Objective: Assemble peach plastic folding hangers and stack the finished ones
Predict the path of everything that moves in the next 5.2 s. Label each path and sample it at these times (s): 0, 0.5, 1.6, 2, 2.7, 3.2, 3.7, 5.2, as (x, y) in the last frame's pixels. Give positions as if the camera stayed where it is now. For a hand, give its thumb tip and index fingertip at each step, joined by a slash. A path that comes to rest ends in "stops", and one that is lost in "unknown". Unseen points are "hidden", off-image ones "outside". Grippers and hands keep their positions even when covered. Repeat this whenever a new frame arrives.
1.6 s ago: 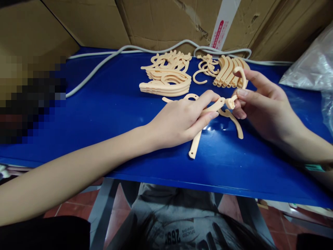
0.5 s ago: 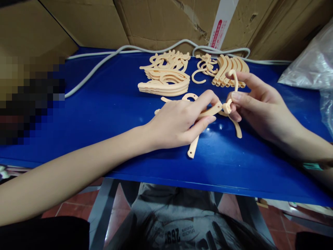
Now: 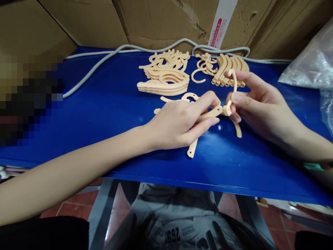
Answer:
peach plastic hanger hook: (235, 83) (230, 89) (243, 74) (232, 100) (236, 82) (233, 97) (247, 82) (247, 79)
long peach hanger arm: (205, 116) (208, 114) (206, 111) (205, 112) (207, 111) (209, 114) (212, 119) (210, 116)
left hand: (215, 119)/(214, 115) (219, 116)/(219, 111) (219, 113)/(217, 106) (218, 113)/(222, 104) (220, 112)/(229, 96) (222, 115)/(232, 98) (225, 123)/(227, 111) (211, 119)/(211, 106)
right hand: (223, 100)/(223, 78) (217, 111)/(218, 87) (231, 99)/(225, 96) (226, 108)/(224, 107) (226, 108)/(222, 106) (227, 107)/(223, 106) (230, 113)/(227, 115) (222, 110)/(220, 112)

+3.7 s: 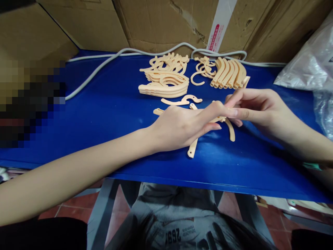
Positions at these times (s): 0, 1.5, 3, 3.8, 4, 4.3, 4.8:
peach plastic hanger hook: (243, 85) (243, 83) (198, 70) (197, 69) (198, 70) (199, 71) (198, 66)
long peach hanger arm: (211, 120) (209, 117) (179, 122) stops
small curved peach hanger clip: (228, 124) (228, 124) (227, 121) (231, 103) (232, 103) (231, 108) (217, 110)
left hand: (223, 124)/(225, 113) (210, 120)/(210, 108) (202, 91)/(207, 93) (202, 87)/(209, 92) (202, 90)/(209, 92) (203, 91)/(211, 94) (199, 86)/(208, 91)
right hand: (228, 114)/(226, 116) (220, 111)/(219, 114) (213, 115)/(214, 110) (220, 108)/(224, 109) (221, 108)/(226, 108) (222, 110)/(227, 108) (214, 110)/(218, 115)

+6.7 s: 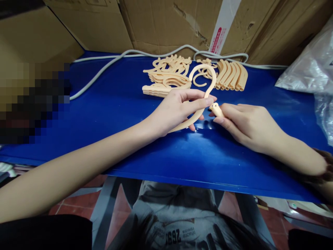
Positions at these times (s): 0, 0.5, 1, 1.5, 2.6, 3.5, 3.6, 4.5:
peach plastic hanger hook: (211, 72) (212, 79) (216, 81) (215, 83) (215, 84) (211, 84) (211, 84) (209, 78)
long peach hanger arm: (187, 123) (185, 125) (184, 127) stops
left hand: (216, 101)/(219, 108) (216, 103)/(220, 109) (217, 106)/(223, 110) (216, 110)/(221, 113) (216, 108)/(220, 112) (211, 110)/(213, 114) (210, 110)/(214, 114) (207, 104)/(218, 107)
right hand: (215, 121)/(218, 124) (214, 119)/(215, 117) (212, 117)/(216, 117) (212, 118)/(218, 118) (213, 118)/(216, 117) (212, 121)/(215, 119) (211, 121)/(214, 119) (213, 116)/(215, 122)

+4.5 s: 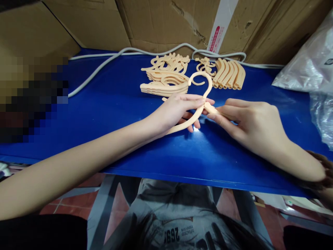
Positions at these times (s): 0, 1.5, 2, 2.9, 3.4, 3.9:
peach plastic hanger hook: (207, 76) (203, 84) (211, 89) (215, 99) (222, 103) (220, 107)
long peach hanger arm: (181, 127) (199, 110) (203, 118) (220, 127) (231, 125) (228, 123)
long peach hanger arm: (215, 111) (213, 79) (219, 82) (216, 91) (221, 99) (219, 101)
left hand: (205, 102)/(216, 105) (206, 110)/(199, 115) (209, 120)/(206, 118) (211, 134)/(221, 124) (207, 131)/(214, 127) (203, 126)/(209, 125)
right hand: (211, 114)/(213, 120) (215, 106)/(217, 99) (215, 102)/(217, 106) (222, 100)/(233, 94) (231, 99)/(224, 96) (226, 134)/(224, 121)

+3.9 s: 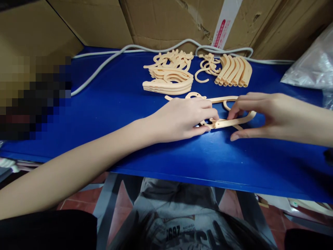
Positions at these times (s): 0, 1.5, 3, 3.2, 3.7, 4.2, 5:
peach plastic hanger hook: (226, 105) (255, 105) (252, 84) (251, 84) (249, 84) (247, 85) (242, 89)
long peach hanger arm: (234, 122) (227, 127) (232, 112) (232, 112) (231, 113) (231, 114) (227, 116)
long peach hanger arm: (225, 99) (272, 95) (261, 74) (261, 75) (261, 74) (257, 76) (252, 81)
small curved peach hanger clip: (229, 123) (194, 101) (212, 107) (212, 107) (209, 111) stops
left hand: (207, 125)/(213, 124) (210, 74)/(206, 94) (222, 101)/(208, 120) (223, 102)/(208, 120) (217, 119)/(204, 120) (214, 115)/(209, 114) (213, 118)/(204, 115)
right hand: (232, 133)/(230, 120) (219, 127)/(230, 131) (225, 115)/(218, 109) (224, 116)/(218, 110) (223, 115)/(221, 111) (226, 116)/(223, 115) (221, 118)/(222, 117)

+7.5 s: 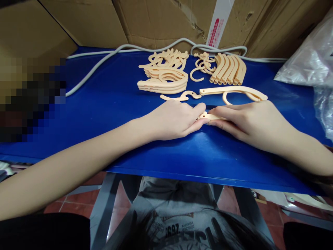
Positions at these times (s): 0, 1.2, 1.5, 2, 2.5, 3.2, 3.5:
peach plastic hanger hook: (226, 95) (226, 95) (226, 95) (225, 95) (228, 90) (227, 91) (231, 76)
long peach hanger arm: (217, 117) (217, 117) (217, 118) (216, 119) (218, 117) (219, 116) (232, 108)
long peach hanger arm: (234, 89) (234, 88) (233, 89) (234, 89) (236, 84) (236, 83) (240, 67)
left hand: (203, 119)/(190, 118) (205, 119)/(191, 120) (206, 120)/(191, 119) (206, 120)/(190, 120) (205, 118)/(192, 119) (205, 118)/(192, 118) (209, 114)/(197, 113)
right hand: (211, 120)/(210, 120) (212, 120)/(211, 120) (211, 121)/(211, 121) (211, 122)/(211, 122) (213, 119)/(215, 120) (213, 119)/(212, 120) (222, 112)/(220, 102)

